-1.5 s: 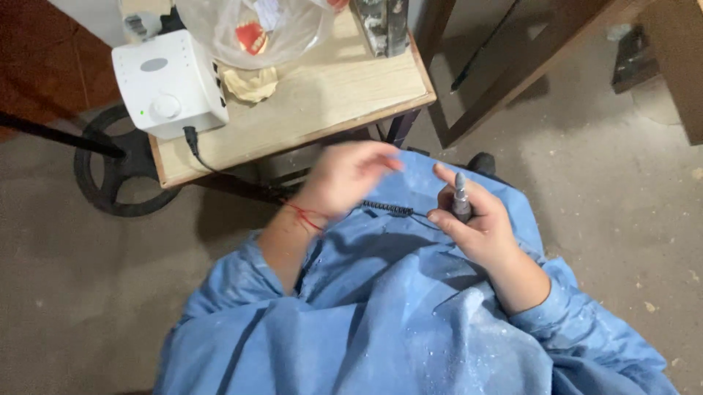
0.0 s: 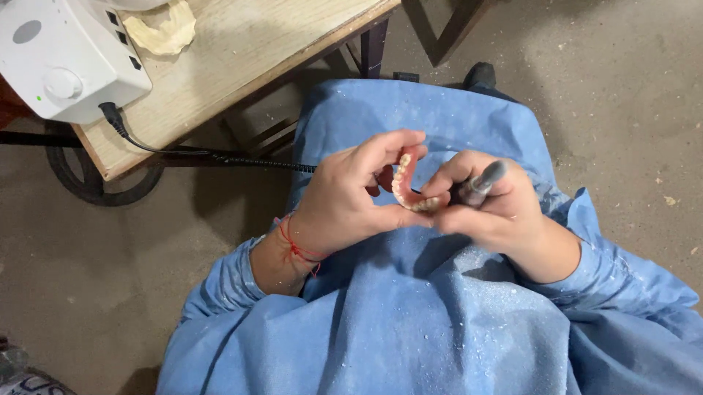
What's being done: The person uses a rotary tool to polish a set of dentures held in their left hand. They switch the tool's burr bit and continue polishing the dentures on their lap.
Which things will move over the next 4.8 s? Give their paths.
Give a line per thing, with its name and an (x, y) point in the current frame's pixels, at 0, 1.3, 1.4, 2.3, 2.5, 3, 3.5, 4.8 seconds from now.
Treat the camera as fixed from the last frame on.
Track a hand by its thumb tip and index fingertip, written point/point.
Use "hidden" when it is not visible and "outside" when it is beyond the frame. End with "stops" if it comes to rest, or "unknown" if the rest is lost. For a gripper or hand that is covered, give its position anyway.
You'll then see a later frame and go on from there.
pink denture with white teeth: (406, 193) (410, 203) (410, 203) (408, 201) (405, 200) (409, 203) (412, 209) (404, 201)
corded rotary polishing handpiece: (477, 189) (446, 169) (445, 172) (448, 161) (439, 179) (448, 165) (445, 185) (444, 179)
left hand: (438, 220)/(421, 139) (439, 229)/(419, 149) (443, 227)/(421, 151) (439, 228)/(419, 148) (432, 226)/(418, 153) (437, 227)/(420, 150) (446, 235)/(436, 156) (432, 217)/(420, 146)
right hand: (430, 218)/(435, 192) (421, 190)/(442, 174) (420, 191)/(450, 179) (419, 190)/(448, 162) (415, 194)/(446, 179) (424, 205)/(452, 166) (426, 214)/(439, 177) (420, 200)/(461, 181)

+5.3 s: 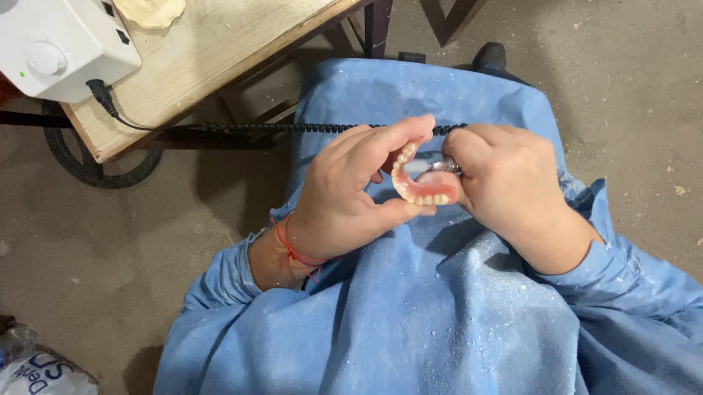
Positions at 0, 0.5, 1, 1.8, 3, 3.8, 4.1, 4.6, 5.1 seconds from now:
pink denture with white teeth: (406, 187) (407, 187) (407, 187) (406, 181) (413, 200) (410, 197) (408, 194) (410, 198) (408, 192)
corded rotary polishing handpiece: (449, 165) (457, 158) (457, 156) (455, 160) (449, 179) (451, 176) (451, 172) (452, 181) (450, 172)
left hand: (437, 204)/(427, 126) (438, 201)/(426, 124) (439, 207)/(426, 123) (433, 192)/(434, 121) (428, 205)/(449, 138) (422, 205)/(448, 141) (424, 207)/(445, 137) (423, 210)/(451, 137) (426, 206)/(445, 135)
right hand: (419, 185)/(461, 163) (428, 182)/(468, 160) (431, 185)/(468, 158) (425, 181)/(479, 165) (412, 199)/(475, 176) (422, 197)/(477, 171) (419, 200)/(472, 166) (421, 201)/(469, 171) (418, 198)/(474, 168)

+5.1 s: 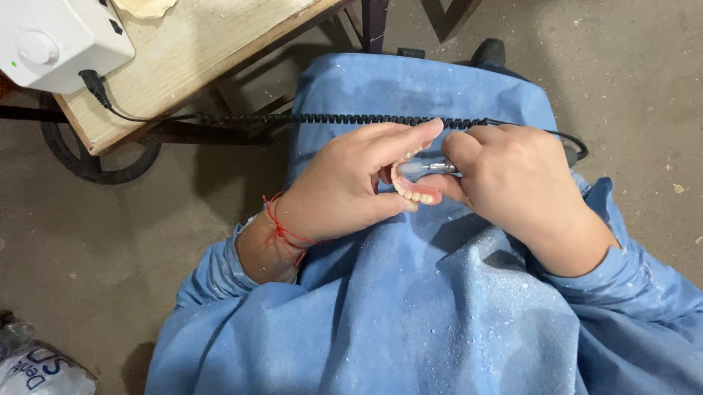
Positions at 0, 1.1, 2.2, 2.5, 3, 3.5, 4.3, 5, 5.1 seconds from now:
pink denture with white teeth: (403, 185) (404, 183) (410, 183) (423, 180) (425, 175) (407, 184) (402, 191) stops
corded rotary polishing handpiece: (446, 166) (450, 166) (459, 171) (503, 143) (515, 160) (453, 166) (446, 185) (446, 183) (447, 179)
left hand: (421, 199)/(440, 128) (421, 208)/(442, 124) (437, 211)/(443, 127) (450, 193)/(454, 128) (462, 219)/(455, 123) (430, 213)/(448, 136) (418, 212)/(447, 144) stops
right hand: (414, 192)/(470, 162) (424, 188)/(455, 161) (447, 198)/(468, 168) (443, 147)/(455, 137) (456, 138)/(466, 145) (437, 197)/(440, 156) (431, 205)/(456, 179) (431, 206)/(452, 179) (428, 204)/(440, 174)

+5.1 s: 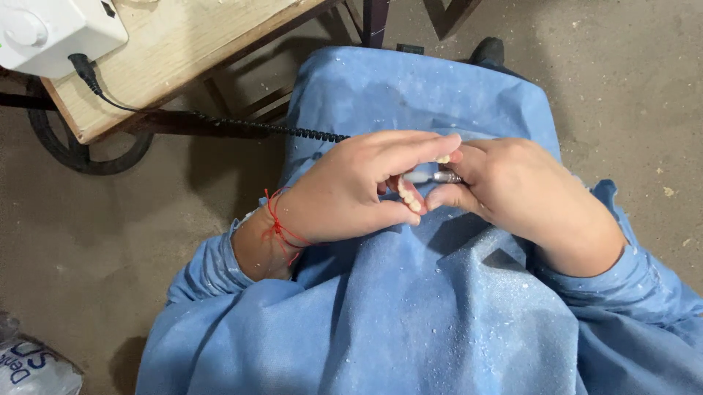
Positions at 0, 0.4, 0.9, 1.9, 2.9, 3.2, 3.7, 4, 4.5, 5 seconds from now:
pink denture with white teeth: (405, 189) (404, 190) (404, 186) (406, 191) (404, 188) (405, 188) (409, 188) (414, 189) (422, 189) (420, 179)
corded rotary polishing handpiece: (448, 177) (446, 180) (445, 176) (449, 183) (447, 174) (449, 183) (450, 177) (451, 168) (452, 172) (466, 157)
left hand: (416, 210)/(454, 146) (416, 211)/(453, 145) (417, 207)/(450, 141) (414, 216)/(455, 153) (408, 208)/(454, 150) (411, 214)/(453, 156) (429, 222)/(461, 152) (432, 223)/(467, 148) (445, 226)/(472, 145) (446, 212)/(467, 129)
right hand: (429, 202)/(441, 172) (429, 204)/(454, 182) (428, 203)/(439, 173) (427, 203)/(448, 172) (423, 211)/(443, 164) (424, 211)/(442, 169) (438, 215)/(429, 164) (445, 220)/(427, 149) (453, 211)/(433, 158) (459, 208)/(458, 150)

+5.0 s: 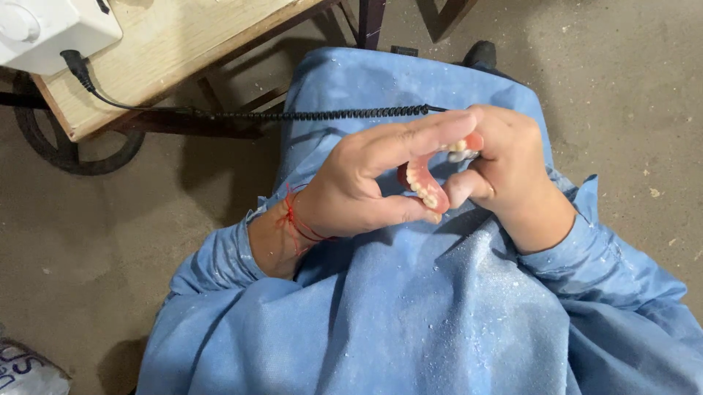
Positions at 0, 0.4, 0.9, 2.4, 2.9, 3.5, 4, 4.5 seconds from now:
pink denture with white teeth: (420, 176) (414, 178) (407, 170) (414, 167) (413, 159) (412, 157) (415, 162) (424, 172)
corded rotary polishing handpiece: (464, 155) (449, 172) (456, 181) (449, 186) (455, 186) (465, 172) (461, 166) (460, 172)
left hand: (445, 209)/(466, 126) (437, 213)/(462, 131) (418, 202)/(454, 132) (430, 205)/(464, 129) (433, 196)/(461, 118) (434, 193)/(457, 115) (446, 195)/(456, 115) (455, 212)/(469, 118)
right hand: (457, 205)/(455, 149) (446, 201)/(434, 166) (440, 220)/(457, 170) (431, 217)/(457, 175) (429, 213)/(465, 173) (430, 213)/(475, 162) (438, 212)/(461, 158) (451, 221)/(447, 162)

